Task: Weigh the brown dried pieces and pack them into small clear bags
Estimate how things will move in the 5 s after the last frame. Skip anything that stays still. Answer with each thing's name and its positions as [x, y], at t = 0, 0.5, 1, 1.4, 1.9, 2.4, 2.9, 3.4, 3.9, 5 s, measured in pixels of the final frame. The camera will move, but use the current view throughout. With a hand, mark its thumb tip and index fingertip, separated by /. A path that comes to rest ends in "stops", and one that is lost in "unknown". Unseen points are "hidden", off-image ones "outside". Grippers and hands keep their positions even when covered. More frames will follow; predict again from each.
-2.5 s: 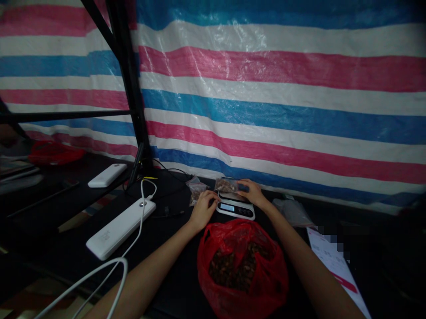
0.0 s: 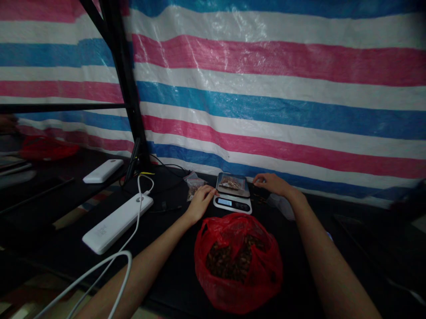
small clear bag of brown dried pieces: [232, 184] [232, 184] [232, 184] [232, 184] [232, 184] [232, 183] [223, 183] [224, 180] [228, 183] [231, 184]
right hand: [256, 183]/[253, 183] [254, 184]/[253, 184] [247, 185]/[248, 185] [257, 183]/[256, 183] [257, 194]/[256, 194] [245, 184]/[243, 183] [235, 184]/[232, 183] [234, 185]/[235, 183] [239, 187]/[237, 185] [259, 197]/[256, 196]

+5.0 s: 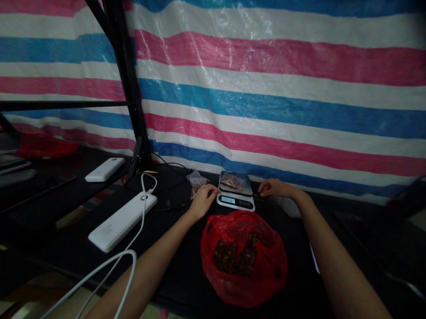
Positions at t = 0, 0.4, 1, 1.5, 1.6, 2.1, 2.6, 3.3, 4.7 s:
right hand: [261, 195]/[258, 194] [259, 189]/[255, 187] [258, 185]/[256, 184] [242, 183]/[241, 183] [240, 184]/[240, 183] [239, 186]/[241, 183] [247, 183]/[248, 182] [264, 194]/[263, 194] [250, 181]/[249, 182]

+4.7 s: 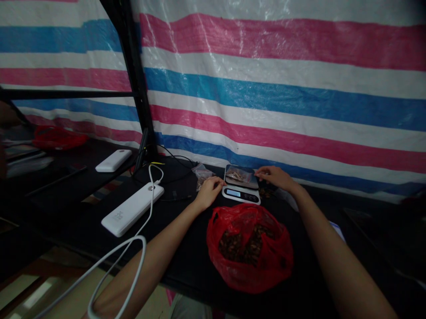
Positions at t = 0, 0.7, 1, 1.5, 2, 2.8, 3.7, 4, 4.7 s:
right hand: [257, 174]/[255, 175] [242, 176]/[246, 175] [244, 177]/[245, 176] [253, 173]/[253, 173] [269, 184]/[267, 184] [249, 175]/[251, 176] [246, 178]/[246, 175] [249, 180]/[247, 177] [248, 181]/[249, 180]

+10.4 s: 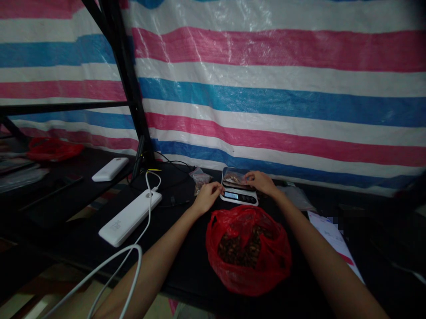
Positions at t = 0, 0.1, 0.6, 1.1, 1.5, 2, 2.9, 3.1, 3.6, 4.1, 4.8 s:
left hand: [222, 187]/[226, 192] [222, 187]/[226, 191] [222, 189]/[226, 192] [222, 189]/[226, 193] [221, 187]/[225, 192] [220, 187]/[224, 191] [217, 182]/[221, 185] stops
right hand: [243, 181]/[244, 181] [243, 182]/[243, 181] [244, 183]/[245, 182] [247, 182]/[247, 181] [249, 184]/[249, 182] [256, 184]/[255, 184] [260, 183]/[259, 183] [258, 184]/[257, 183] [259, 184]/[257, 184] [257, 185]/[255, 185] [261, 181]/[259, 182]

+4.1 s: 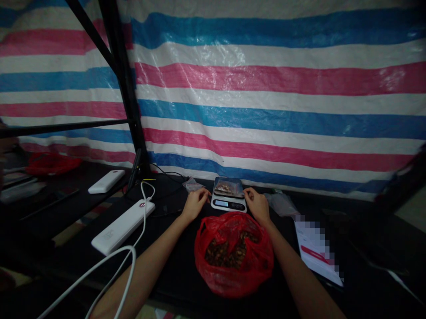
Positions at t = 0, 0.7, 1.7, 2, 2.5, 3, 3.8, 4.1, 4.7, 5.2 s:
right hand: [245, 192]/[244, 193] [248, 189]/[247, 189] [235, 190]/[236, 188] [236, 190]/[236, 189] [248, 185]/[249, 186] [250, 196]/[249, 196] [252, 191]/[251, 193] [251, 190]/[250, 193] [236, 194]/[237, 193] [236, 185]/[236, 186]

